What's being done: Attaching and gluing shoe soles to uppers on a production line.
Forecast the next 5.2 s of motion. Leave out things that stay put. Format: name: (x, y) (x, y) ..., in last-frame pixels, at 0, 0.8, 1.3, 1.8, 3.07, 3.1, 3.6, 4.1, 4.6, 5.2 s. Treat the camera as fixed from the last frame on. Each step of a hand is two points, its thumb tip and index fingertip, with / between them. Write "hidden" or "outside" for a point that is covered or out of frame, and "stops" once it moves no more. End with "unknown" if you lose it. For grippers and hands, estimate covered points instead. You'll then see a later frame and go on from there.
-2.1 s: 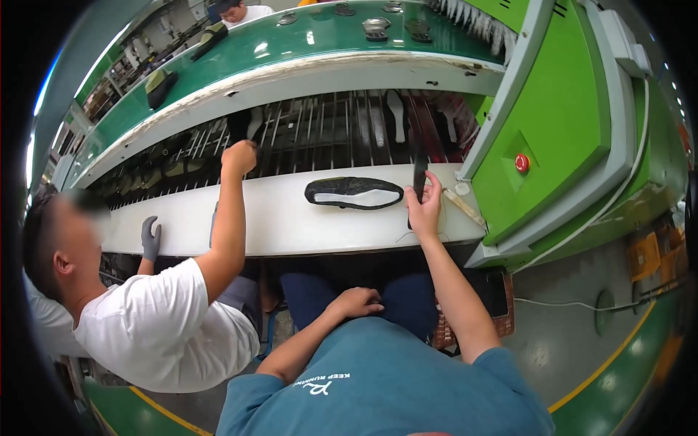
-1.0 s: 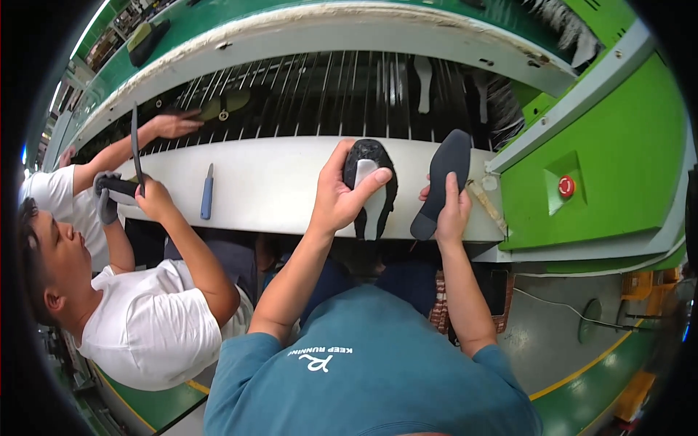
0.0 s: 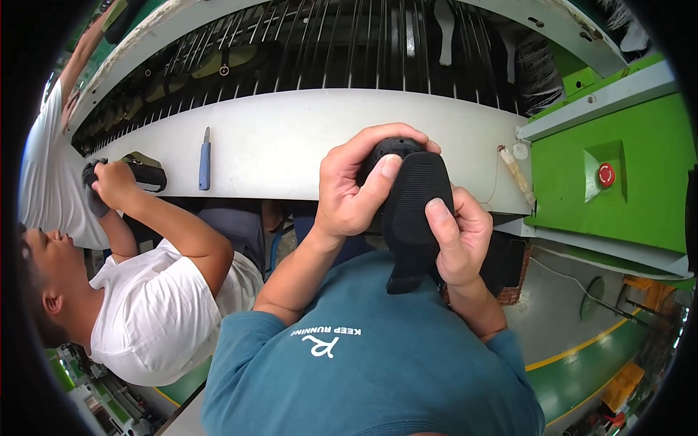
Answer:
black and olive shoe upper on a last: (390, 163) (397, 178) (397, 179) (401, 179) (431, 184) (433, 183) (441, 177) (425, 171) (423, 154) (428, 151)
black ribbed rubber sole: (416, 218) (405, 218) (408, 217) (410, 221) (445, 196) (444, 196) (453, 189) (436, 184) (442, 165) (447, 143)
left hand: (396, 161)/(419, 134) (370, 166)/(420, 137) (404, 175)/(423, 137) (406, 177)/(424, 143) (450, 164)/(451, 144) (452, 164)/(453, 144) (463, 166)/(459, 146) (442, 156)/(448, 140) (397, 88)/(452, 95) (411, 80)/(442, 86)
right hand: (429, 203)/(426, 216) (414, 207)/(416, 221) (416, 207)/(418, 221) (418, 209)/(422, 224) (450, 179)/(445, 183) (453, 180)/(448, 184) (461, 181)/(456, 186) (434, 184)/(438, 180) (441, 134)/(439, 134) (442, 107)/(446, 116)

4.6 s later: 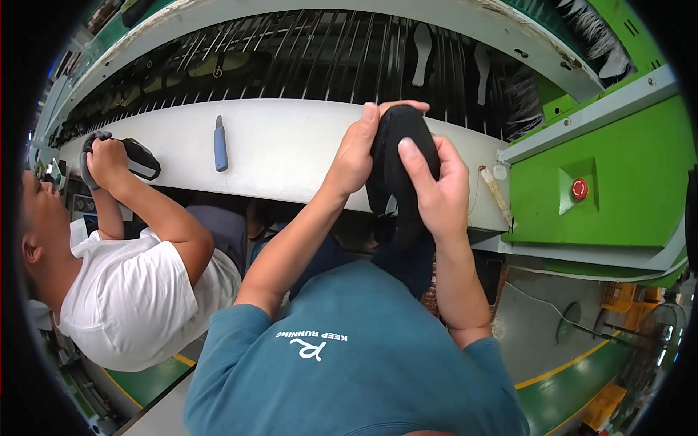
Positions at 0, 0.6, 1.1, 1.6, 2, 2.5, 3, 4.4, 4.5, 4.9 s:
black and olive shoe upper on a last: (390, 163) (397, 162) (404, 167) (357, 185) (348, 192) (356, 203) (395, 193) (421, 202) (425, 203) (424, 208)
black ribbed rubber sole: (408, 174) (416, 156) (420, 170) (366, 201) (356, 209) (366, 220) (403, 210) (425, 219) stops
left hand: (369, 98)/(424, 109) (385, 93)/(417, 102) (410, 140)/(413, 117) (341, 176)/(361, 145) (345, 196)/(352, 165) (363, 200)/(363, 178) (409, 193)/(414, 172) (434, 208)/(434, 182) (438, 211)/(437, 184) (439, 224)/(440, 188)
right hand: (407, 143)/(408, 146) (412, 120)/(417, 130) (411, 152)/(420, 159) (381, 187)/(392, 185) (365, 200)/(379, 196) (377, 205)/(392, 207) (413, 193)/(422, 199) (433, 206)/(423, 174) (440, 206)/(430, 178) (444, 217)/(443, 194)

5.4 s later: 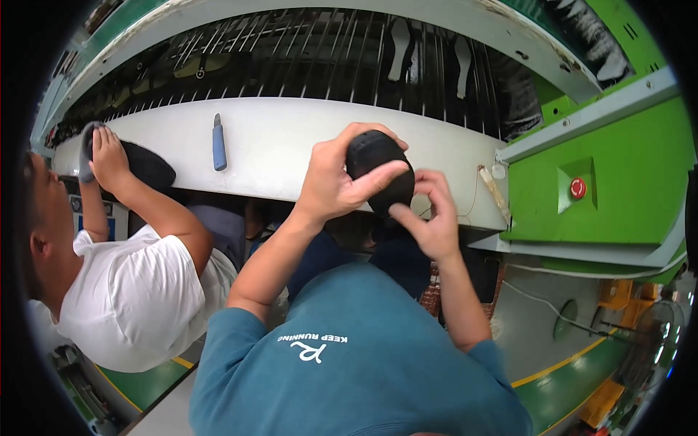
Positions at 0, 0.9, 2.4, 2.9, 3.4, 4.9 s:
black and olive shoe upper on a last: (378, 171) (375, 169) (374, 227) (376, 234) (372, 237) (375, 192)
black ribbed rubber sole: (387, 183) (396, 183) (380, 240) (382, 245) (377, 254) (374, 207)
left hand: (398, 165)/(391, 137) (377, 146)/(348, 119) (324, 167)/(385, 170) (330, 185)/(384, 177) (373, 237)/(372, 184) (356, 207)/(338, 178)
right hand: (394, 206)/(410, 192) (392, 167)/(413, 155) (390, 219)/(399, 222) (393, 227)/(402, 230) (382, 249)/(393, 241) (364, 203)/(370, 192)

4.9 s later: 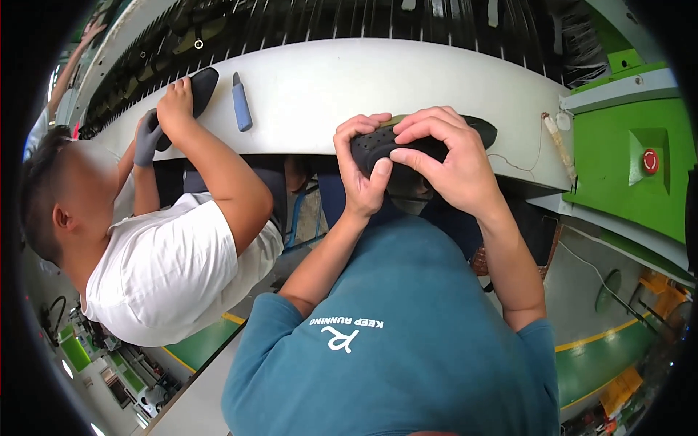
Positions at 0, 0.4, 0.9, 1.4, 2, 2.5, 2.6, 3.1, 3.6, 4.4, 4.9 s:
black and olive shoe upper on a last: (414, 142) (408, 147) (415, 139) (414, 144) (422, 142) (423, 141) (430, 139) (419, 120) (414, 126) (427, 121) (432, 118)
black ribbed rubber sole: (414, 160) (407, 166) (413, 159) (414, 163) (425, 161) (427, 159) (432, 159) (418, 136) (412, 143) (430, 138) (432, 137)
left hand: (392, 160)/(369, 125) (387, 162)/(365, 133) (388, 142)/(383, 126) (402, 156)/(394, 145) (396, 158)/(391, 147) (393, 155)/(388, 147) (393, 151)/(388, 141) (398, 131)/(382, 91) (391, 142)/(388, 116) (418, 137)/(409, 114) (417, 129)/(405, 115)
right hand: (402, 156)/(408, 141) (402, 156)/(424, 133) (432, 149)/(450, 136) (429, 153)/(448, 139) (460, 140)/(460, 106) (471, 143)/(468, 105) (472, 156)/(470, 102) (433, 123)/(447, 87) (426, 140)/(440, 136) (451, 138)/(471, 131) (442, 130)/(464, 127)

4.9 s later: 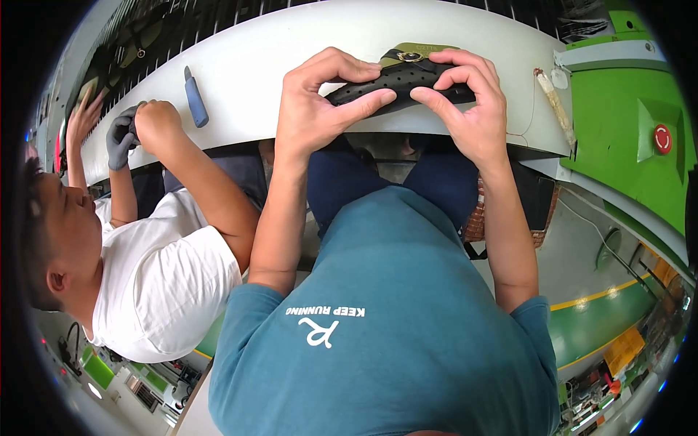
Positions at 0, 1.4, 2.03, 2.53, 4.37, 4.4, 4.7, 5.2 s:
black and olive shoe upper on a last: (404, 81) (430, 78) (437, 71) (438, 68) (459, 84) (457, 90) (450, 134) (467, 147)
black ribbed rubber sole: (405, 102) (430, 100) (430, 89) (431, 85) (475, 112) (473, 116) (469, 154) (482, 160)
left hand: (386, 96)/(370, 81) (425, 102)/(403, 86) (411, 82)/(382, 60) (414, 66)/(404, 37) (502, 145)/(509, 48) (500, 151)/(509, 47) (491, 178)/(506, 81) (499, 192)/(515, 111)
right hand: (418, 93)/(443, 88) (463, 105)/(470, 100) (440, 89)/(452, 57) (440, 75)/(449, 51) (541, 49)/(439, 25) (540, 56)/(438, 31) (529, 128)/(436, 75) (498, 86)/(441, 58)

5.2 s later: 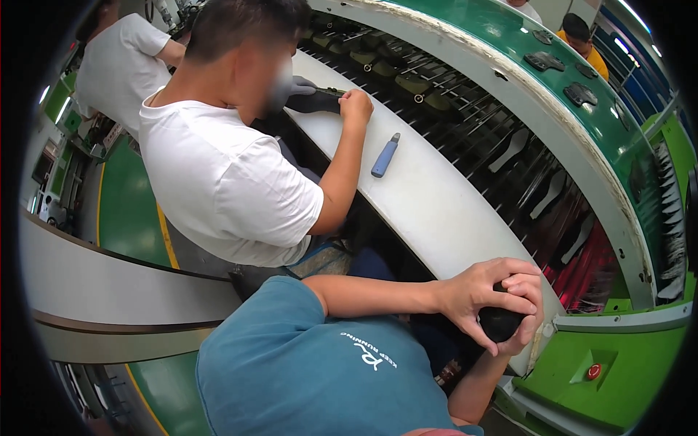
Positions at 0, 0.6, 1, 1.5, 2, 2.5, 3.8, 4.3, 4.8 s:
black and olive shoe upper on a last: (501, 316) (504, 315) (501, 320) (499, 274) (472, 265) (508, 243) (505, 39) stops
black ribbed rubber sole: (498, 329) (501, 329) (499, 334) (496, 290) (465, 280) (503, 262) (505, 54) stops
black rubber sole: (543, 62) (543, 62) (543, 62) (543, 62) (543, 62) (543, 62) (543, 62) (541, 78) (534, 44)
left hand: (491, 353)/(531, 311) (496, 349)/(533, 311) (493, 356)/(531, 317) (506, 299)/(524, 247) (460, 276)/(462, 243) (476, 261)/(479, 217) (569, 211)/(569, 206) (531, 64)/(524, 46) (516, 44)/(509, 36)
right hand: (531, 299)/(512, 273) (540, 306)/(521, 279) (531, 322)/(517, 301) (525, 280)/(523, 266) (482, 283)/(508, 271) (524, 303)/(528, 287) (506, 286)/(510, 279) (500, 280)/(498, 277) (498, 281)/(496, 280)

